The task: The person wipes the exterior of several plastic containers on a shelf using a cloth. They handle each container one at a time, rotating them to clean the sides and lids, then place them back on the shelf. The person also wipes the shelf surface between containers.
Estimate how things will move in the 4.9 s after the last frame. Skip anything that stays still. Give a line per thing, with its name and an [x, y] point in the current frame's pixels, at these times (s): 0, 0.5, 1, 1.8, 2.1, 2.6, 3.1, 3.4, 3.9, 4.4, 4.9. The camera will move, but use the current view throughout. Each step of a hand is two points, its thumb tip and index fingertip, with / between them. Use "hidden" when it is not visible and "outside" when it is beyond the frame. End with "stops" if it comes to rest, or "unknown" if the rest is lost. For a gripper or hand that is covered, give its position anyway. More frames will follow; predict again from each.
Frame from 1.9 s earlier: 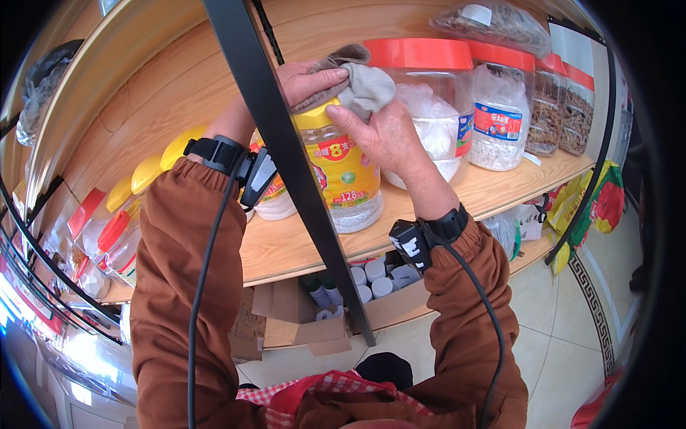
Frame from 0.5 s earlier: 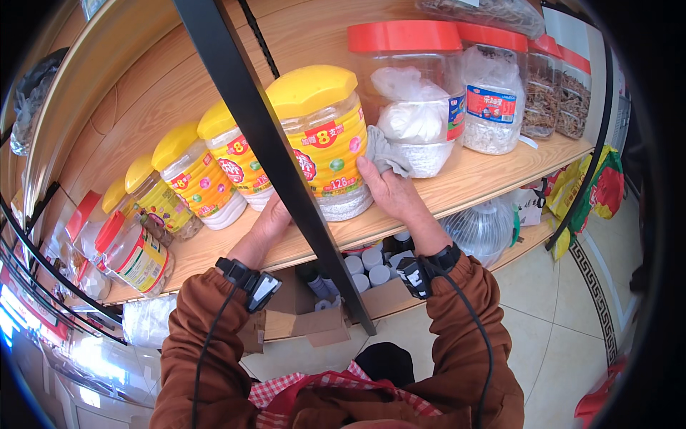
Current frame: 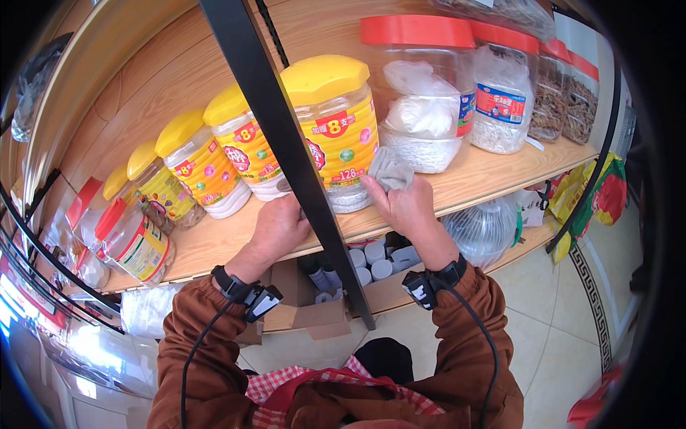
light gray cloth: [390, 169] [373, 158] [362, 185] [359, 118] [378, 171] [379, 97] [384, 154] [386, 149] [380, 147] [374, 142] [368, 140]
brown striped cloth: [287, 189] [274, 175] [274, 164] [273, 144] [294, 189] [273, 151] [295, 186] [293, 186] [295, 185] [295, 184] [302, 183]
yellow-lidded plastic jar with yellow label: [334, 136] [334, 136] [334, 136] [330, 136] [335, 135] [336, 134] [339, 132] [341, 129] [340, 127] [336, 118] [337, 112]
left hand: [311, 217]/[313, 207] [303, 189]/[299, 160] [312, 212]/[325, 194] [309, 163]/[287, 130] [302, 192]/[300, 176] [287, 140]/[288, 129] [321, 187]/[301, 167] [312, 186]/[301, 162] [320, 179]/[316, 162] [324, 177]/[320, 162] [329, 190]/[321, 164]
right hand: [363, 180]/[373, 175] [346, 186]/[352, 157] [351, 198]/[344, 177] [365, 144]/[372, 99] [373, 178]/[385, 163] [359, 114]/[366, 100] [357, 192]/[377, 160] [371, 182]/[387, 159] [354, 180]/[382, 161] [356, 163]/[376, 159] [341, 164]/[366, 158]

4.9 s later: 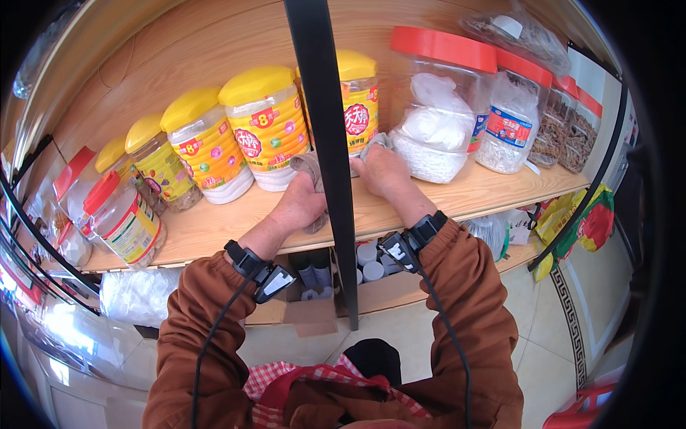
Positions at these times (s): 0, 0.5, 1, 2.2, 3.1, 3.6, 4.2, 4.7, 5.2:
light gray cloth: [377, 143] [334, 191] [356, 200] [338, 199] [414, 202] [365, 198] [365, 182] [382, 211] [350, 203]
brown striped cloth: [310, 177] [321, 216] [313, 219] [283, 221] [323, 208] [347, 187] [327, 208] [309, 228] [320, 215]
yellow-lidded plastic jar with yellow label: [354, 112] [340, 119] stops
left hand: [336, 187]/[330, 160] [328, 228]/[335, 209] [317, 230]/[326, 211] [300, 230]/[302, 212] [337, 213]/[341, 198] [354, 213]/[358, 182] [321, 223]/[325, 197] [295, 247]/[302, 221] [310, 230]/[315, 220]
right hand: [348, 163]/[373, 160] [351, 215]/[342, 197] [375, 197]/[377, 185] [352, 206]/[359, 195] [423, 204]/[424, 191] [368, 206]/[362, 188] [374, 191]/[371, 178] [392, 221]/[383, 206] [360, 224]/[349, 197]

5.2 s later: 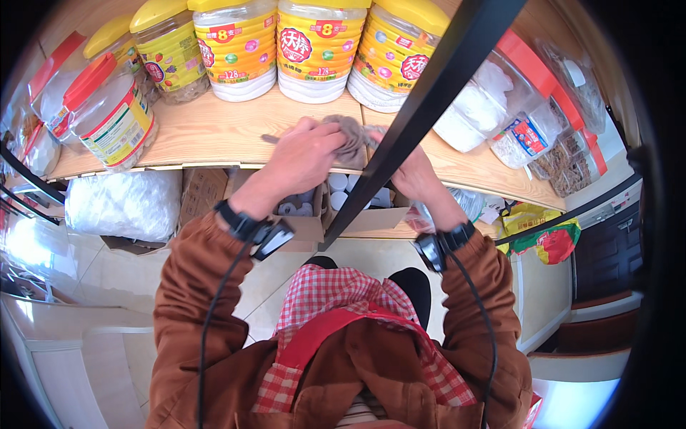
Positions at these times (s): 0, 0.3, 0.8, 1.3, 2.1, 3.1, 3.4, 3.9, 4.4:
light gray cloth: [372, 135] [378, 120] [368, 122] [406, 123] [393, 136] [372, 137] [367, 125] [363, 131] [463, 161]
brown striped cloth: [343, 139] [259, 120] [293, 124] [296, 125] [354, 133] [283, 141] [211, 118] [288, 147] [400, 230]
left hand: [329, 151]/[337, 143] [243, 134]/[250, 120] [284, 142]/[287, 127] [280, 136]/[288, 119] [343, 151]/[356, 136] [280, 159]/[292, 144] [214, 128]/[211, 113] [286, 172]/[299, 150] [383, 251]/[407, 235]
right hand: [375, 158]/[372, 130] [384, 144]/[384, 122] [371, 146]/[365, 122] [404, 141]/[400, 122] [402, 166]/[396, 146] [378, 164]/[365, 141] [361, 154]/[353, 131] [368, 163]/[362, 145] [463, 185]/[463, 166]

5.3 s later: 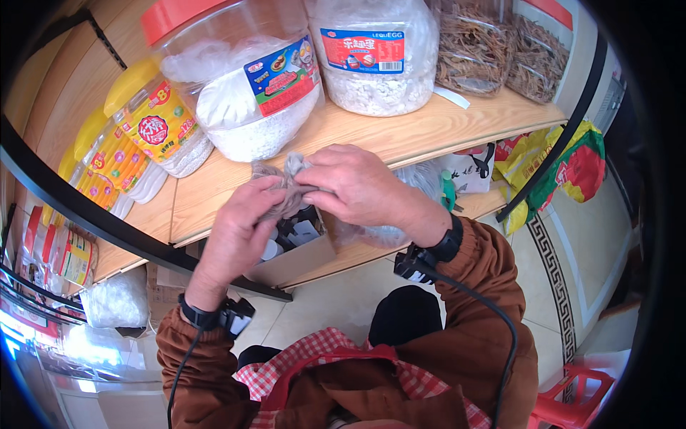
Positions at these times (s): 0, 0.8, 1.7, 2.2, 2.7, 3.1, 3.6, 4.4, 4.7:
light gray cloth: [297, 166] [270, 74] outside outside outside outside outside outside outside
brown striped cloth: [279, 191] [203, 102] [181, 16] outside outside outside outside outside [145, 18]
left hand: [271, 215]/[278, 189] [193, 121]/[193, 89] outside outside outside outside outside [163, 4]/outside [138, 14]/outside
right hand: [313, 196]/[310, 182] [287, 95]/[279, 80] outside [208, 6]/outside [207, 7]/outside [208, 18]/outside [216, 17]/outside [224, 14]/outside [216, 5]/outside

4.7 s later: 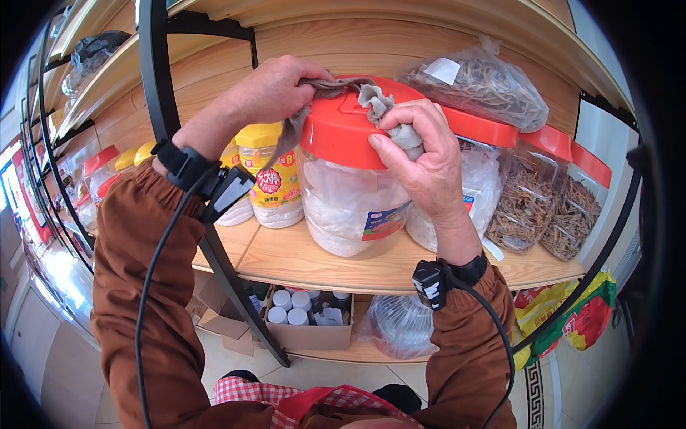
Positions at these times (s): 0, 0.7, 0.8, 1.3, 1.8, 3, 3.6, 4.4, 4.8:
light gray cloth: [392, 120] [378, 109] [382, 111] [402, 78] hidden [417, 167] [401, 112] [404, 123] [362, 234]
brown striped cloth: [313, 97] [321, 117] [330, 122] [348, 105] [351, 96] [352, 93] [358, 89] [335, 118] [337, 235]
left hand: [311, 90]/[329, 83] [329, 98]/[330, 86] [345, 117]/[342, 91] [362, 147]/[349, 102] [366, 134]/[350, 96] [365, 112]/[348, 93] [357, 117]/[353, 85] [325, 148]/[333, 114] [329, 250]/[345, 236]
right hand: [377, 140]/[390, 128] [362, 127]/[372, 110] [366, 126]/[375, 112] [404, 83]/[403, 87] [401, 82]/[397, 76] [399, 194]/[421, 173] [388, 149]/[405, 117] [395, 169]/[404, 135] [378, 246]/[369, 231]

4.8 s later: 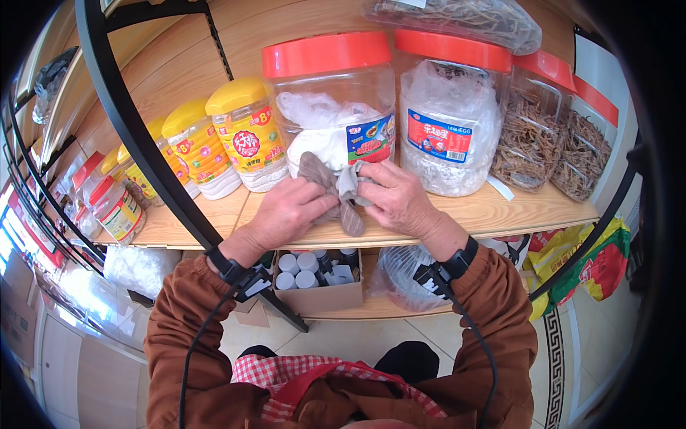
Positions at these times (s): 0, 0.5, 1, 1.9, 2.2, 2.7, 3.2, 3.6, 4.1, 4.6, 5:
light gray cloth: [353, 183] [403, 142] [394, 137] [410, 144] [414, 141] [419, 145] [394, 142] [390, 164] [379, 189] [406, 174] [480, 87]
brown striped cloth: [325, 188] [357, 135] [311, 83] [396, 115] [385, 53] [322, 85] [269, 119] [296, 195] [346, 194] [296, 192] [405, 67]
large clear jar with red lid: [334, 113] [334, 109] [342, 120] [341, 110] [351, 121] [343, 112] [337, 121] [334, 118] stops
left hand: [320, 206]/[333, 188] [350, 174]/[367, 153] [311, 114]/[315, 74] [367, 152]/[384, 141] [370, 70]/[384, 46] [376, 194]/[383, 179] [280, 146]/[279, 125] [307, 205]/[287, 201] [354, 218]/[342, 203] [307, 194]/[299, 178] [411, 95]/[401, 67]
right hand: [372, 195]/[359, 179] [382, 170]/[391, 148] [383, 159]/[396, 138] [396, 152]/[410, 142] [404, 144]/[415, 138] [412, 142]/[420, 137] [384, 158]/[399, 138] [380, 170]/[394, 162] [366, 202]/[370, 185] [397, 171]/[410, 158] [472, 103]/[493, 89]

